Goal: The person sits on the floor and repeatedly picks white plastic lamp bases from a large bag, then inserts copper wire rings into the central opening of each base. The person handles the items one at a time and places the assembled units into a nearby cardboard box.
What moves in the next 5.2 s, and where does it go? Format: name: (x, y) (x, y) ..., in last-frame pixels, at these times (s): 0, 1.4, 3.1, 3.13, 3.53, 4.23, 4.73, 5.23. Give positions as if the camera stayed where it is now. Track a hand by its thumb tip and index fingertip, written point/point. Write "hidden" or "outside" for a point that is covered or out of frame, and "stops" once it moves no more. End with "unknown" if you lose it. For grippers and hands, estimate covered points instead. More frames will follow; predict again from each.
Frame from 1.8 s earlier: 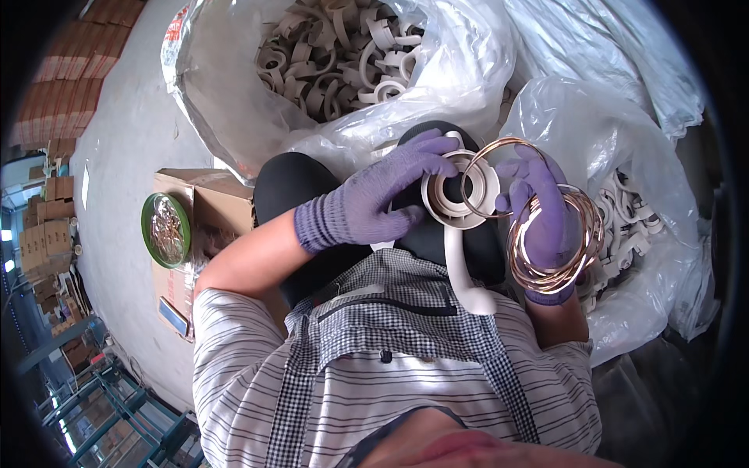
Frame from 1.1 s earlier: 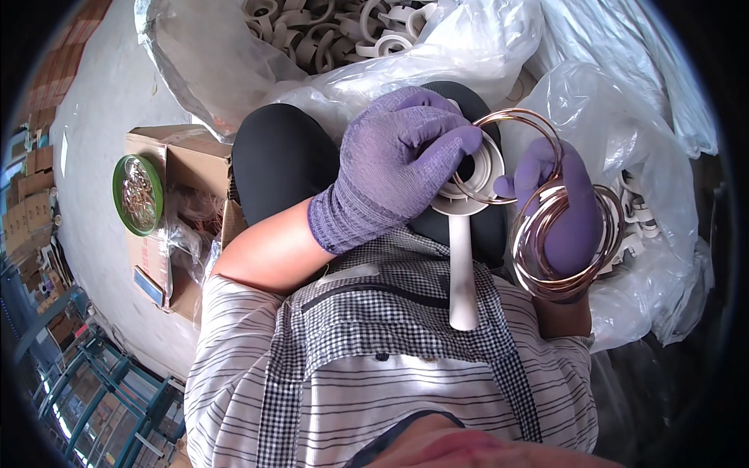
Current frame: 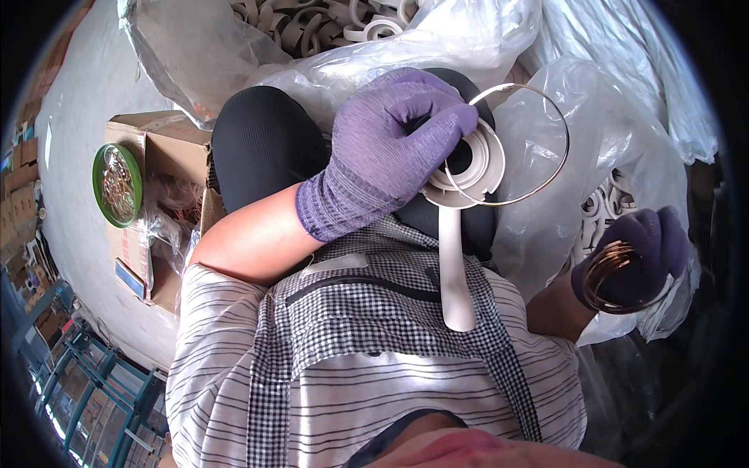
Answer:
white plastic base with curved handle: (463, 165) (462, 164) (475, 171) (475, 172) (476, 170) (491, 171) (495, 173) (462, 177)
bunch of copper rings: (620, 277) (504, 213) (540, 223) (540, 224) (521, 229) (531, 231) (531, 228) (501, 244)
thin copper ring: (507, 145) (466, 161) (475, 168) (475, 168) (476, 166) (491, 169) (495, 171) (473, 160)
left hand: (464, 120)/(460, 118) (438, 140)/(440, 117) (452, 216)/(462, 112) (452, 217)/(461, 111) (459, 220)/(469, 119) (467, 212)/(485, 118) (477, 215)/(487, 113) (438, 179)/(445, 125)
right hand: (666, 272)/(656, 271) (497, 175)/(511, 128) (495, 199)/(507, 123) (493, 203)/(505, 122) (485, 213)/(504, 127) (497, 203)/(514, 122) (496, 199)/(511, 120) (504, 197)/(541, 143)

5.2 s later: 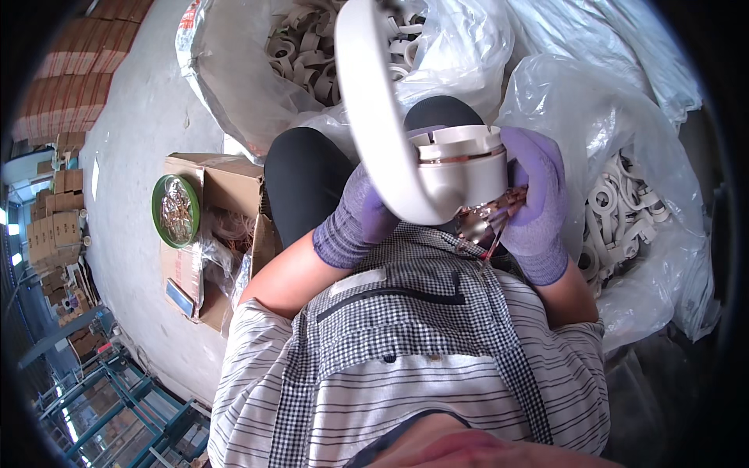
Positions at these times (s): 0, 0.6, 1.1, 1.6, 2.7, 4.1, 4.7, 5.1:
white plastic base with curved handle: (451, 171) (485, 190) (472, 188) (467, 210) hidden hidden hidden hidden
white plastic base with curved handle: hidden hidden hidden hidden hidden (450, 137) (448, 180) (457, 176)
bunch of copper rings: (491, 219) (502, 251) (488, 229) (480, 252) (615, 279) (534, 195) (517, 226) (561, 221)
thin copper ring: (456, 157) (489, 181) (471, 171) (469, 199) hidden hidden hidden hidden
left hand: (428, 172)/(438, 140) (450, 222)/(452, 175) (444, 219)/(434, 173) (444, 229)/(448, 190) (403, 132)/(394, 105) (446, 114)/(482, 77) (438, 189)/(450, 117) (473, 214)/(452, 126)
right hand: (486, 180)/(503, 129) (469, 202)/(510, 143) (485, 195)/(507, 155) (464, 218)/(484, 184) (639, 236)/(621, 209) (538, 129)/(478, 116) (499, 176)/(491, 159) (538, 163)/(531, 142)

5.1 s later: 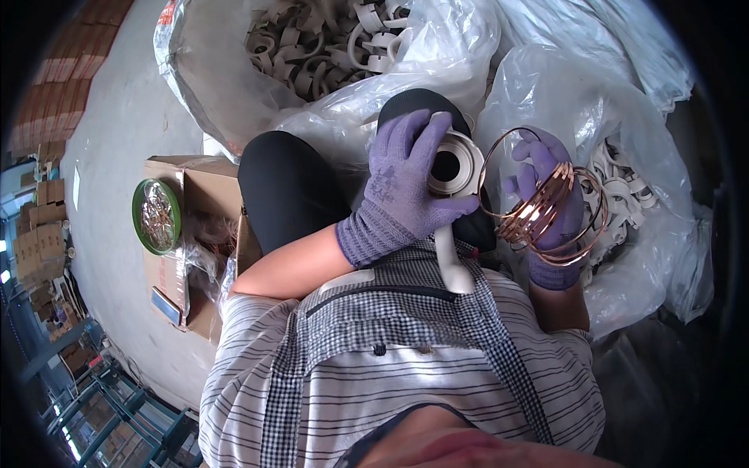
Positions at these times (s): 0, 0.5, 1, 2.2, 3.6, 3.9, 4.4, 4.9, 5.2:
white plastic base with curved handle: (449, 167) (449, 164) (449, 165) (451, 174) (450, 179) (455, 145) (464, 163) stops
bunch of copper rings: (554, 211) (548, 219) (575, 224) (490, 219) (494, 225) (506, 175) (511, 216) (506, 201) (505, 193)
thin copper ring: (518, 172) (472, 161) (473, 162) (456, 174) (452, 178) (455, 143) (464, 161) stops
left hand: (466, 205)/(444, 116) (434, 160)/(442, 162) (433, 159)/(442, 161) (429, 154)/(438, 133) (424, 184)/(438, 136) (433, 153)/(428, 112) (426, 173)/(436, 120) (449, 208)/(439, 117) (447, 201)/(437, 117)
right hand: (530, 153)/(521, 133) (532, 145)/(512, 119) (576, 161)/(552, 154) (482, 168)/(487, 143) (472, 224)/(482, 151) (485, 174)/(476, 108) (477, 210)/(489, 133) (478, 202)/(484, 124) (477, 194)/(478, 120)

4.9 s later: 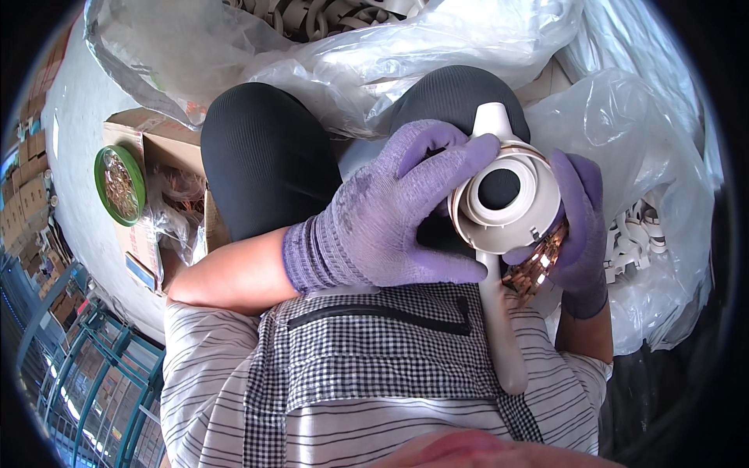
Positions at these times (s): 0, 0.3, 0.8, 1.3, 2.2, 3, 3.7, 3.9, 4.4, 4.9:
white plastic base with curved handle: (504, 201) (499, 198) (487, 182) (478, 190) (474, 279) (619, 264) hidden hidden hidden hidden
white plastic base with curved handle: hidden hidden hidden hidden hidden hidden hidden outside (519, 92) (512, 154)
bunch of copper rings: (536, 264) (538, 252) (528, 237) (525, 248) (502, 332) (570, 303) (556, 264) (564, 263) (554, 243) (536, 221)
thin copper ring: (504, 197) (500, 192) (488, 175) (479, 186) (484, 276) (623, 256) hidden hidden hidden hidden
left hand: (467, 264)/(493, 141) (465, 246)/(489, 137) (464, 235)/(473, 117) (466, 242)/(493, 124) (455, 318)/(484, 186) (508, 291)/(557, 244) (435, 6)/(418, 2) outside (428, 126)/(437, 107) (472, 251)/(465, 128)
right hand: (500, 244)/(544, 149) (503, 231)/(539, 143) (485, 223)/(515, 124) (477, 222)/(507, 127) (494, 280)/(555, 249) (600, 266)/(590, 235) (559, 194)/(550, 165) (566, 198)/(560, 167) (560, 164)/(584, 116) (566, 160)/(541, 123)

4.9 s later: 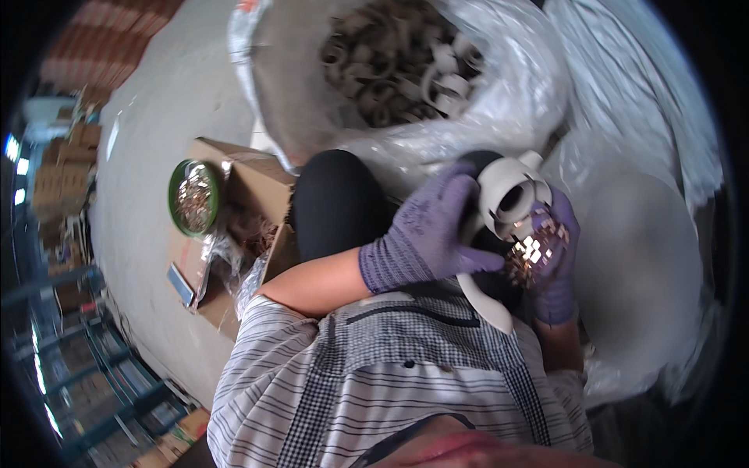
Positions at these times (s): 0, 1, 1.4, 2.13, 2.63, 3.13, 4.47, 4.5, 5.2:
white plastic base with curved handle: (513, 199) (505, 215) (508, 215) (507, 214) (508, 219) (498, 223) (500, 230) (499, 231) (498, 216)
bunch of copper rings: (535, 249) (558, 296) (592, 296) (557, 279) (534, 256) (527, 258) (531, 269) (532, 270) (523, 291)
thin copper ring: hidden (517, 229) (520, 230) (528, 247) (512, 218) (500, 220) (500, 228) (499, 229) (500, 218)
left hand: (491, 264)/(483, 179) (489, 216)/(493, 214) (485, 208)/(493, 207) (494, 206)/(497, 203) (489, 204)/(501, 181) (477, 194)/(493, 179) (481, 262)/(502, 184) (481, 262)/(503, 185) (489, 249)/(495, 182)
right hand: (549, 201)/(532, 182) (607, 254)/(585, 212) (606, 254)/(616, 239) (566, 243)/(567, 208) (530, 206)/(539, 193) (521, 217)/(528, 199) (500, 270)/(523, 203) (501, 271)/(523, 204) (497, 267)/(538, 208)

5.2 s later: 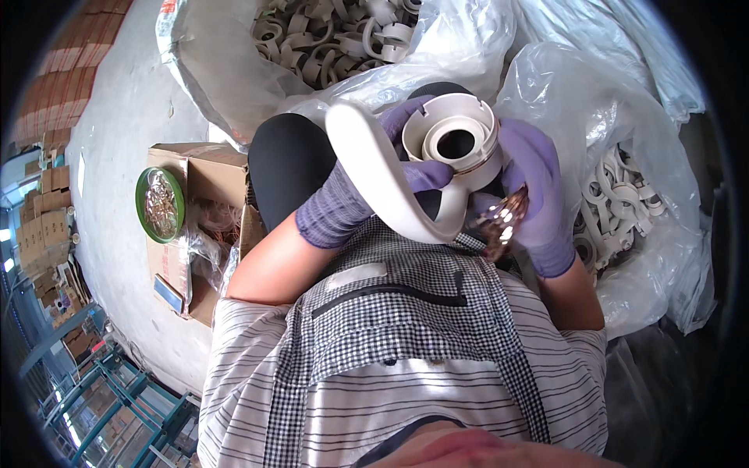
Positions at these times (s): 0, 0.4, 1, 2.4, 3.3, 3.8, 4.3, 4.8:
white plastic base with curved handle: (454, 144) (495, 164) (497, 184) hidden hidden hidden hidden hidden
white plastic base with curved handle: hidden hidden hidden hidden hidden (372, 61) (375, 52) (461, 145)
bunch of copper rings: (502, 222) (514, 234) (514, 244) (537, 234) (548, 228) (546, 229) (551, 209) (522, 183)
thin copper ring: (456, 145) (494, 145) (504, 172) hidden hidden hidden hidden hidden
left hand: (449, 180)/(444, 109) (462, 228)/(431, 120) (453, 222)/(464, 172) (391, 47)/(400, 26) (398, 53)/(398, 43) (377, 57)/(380, 48) (362, 81)/(356, 43) (462, 226)/(478, 175)
right hand: (467, 201)/(497, 126) (497, 171)/(537, 135) (501, 175)/(528, 143) (526, 172)/(506, 158) (533, 176)/(518, 163) (535, 176)/(516, 162) (530, 145)/(505, 141) (487, 145)/(495, 97)

